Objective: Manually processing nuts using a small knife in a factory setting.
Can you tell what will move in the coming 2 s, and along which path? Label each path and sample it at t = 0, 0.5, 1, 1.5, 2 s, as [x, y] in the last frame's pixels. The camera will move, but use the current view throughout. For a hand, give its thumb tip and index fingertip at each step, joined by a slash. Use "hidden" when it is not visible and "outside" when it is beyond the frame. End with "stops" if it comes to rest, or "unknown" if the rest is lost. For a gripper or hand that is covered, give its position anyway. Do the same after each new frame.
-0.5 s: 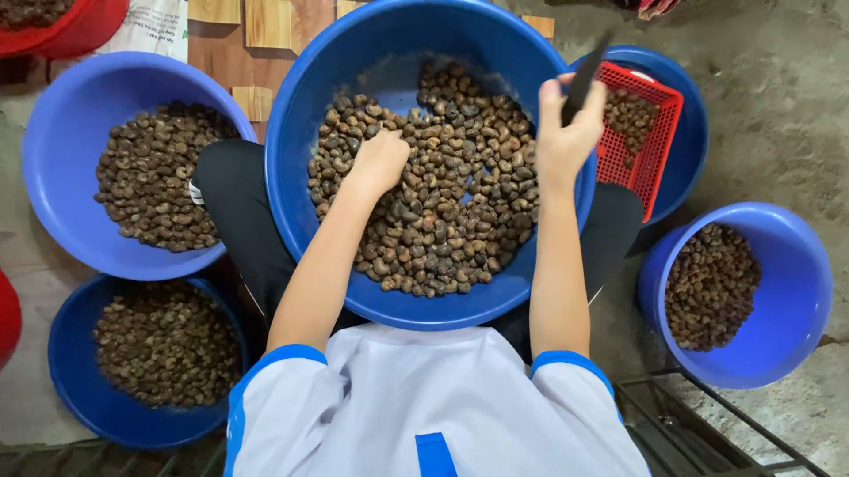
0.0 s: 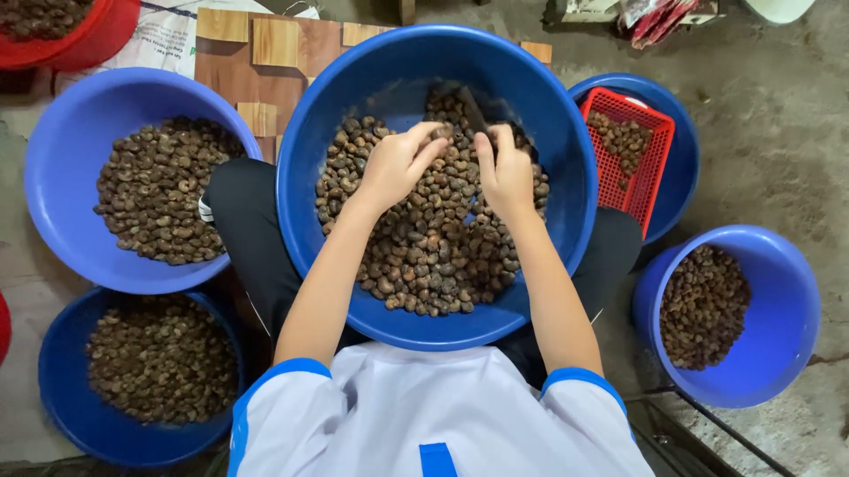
small dark knife: [476, 117] [482, 132] [491, 122] [493, 133] [474, 132]
brown nut: [443, 131] [435, 117] [472, 160] [467, 147] [451, 139]
left hand: [443, 143]/[442, 125] [434, 132]/[430, 115] [469, 167]/[470, 148] [458, 151]/[471, 161] [447, 150]/[453, 145]
right hand: [481, 133]/[481, 139] [477, 138]/[491, 152] [479, 138]/[471, 154] [482, 141]/[477, 145] [478, 150]/[480, 149]

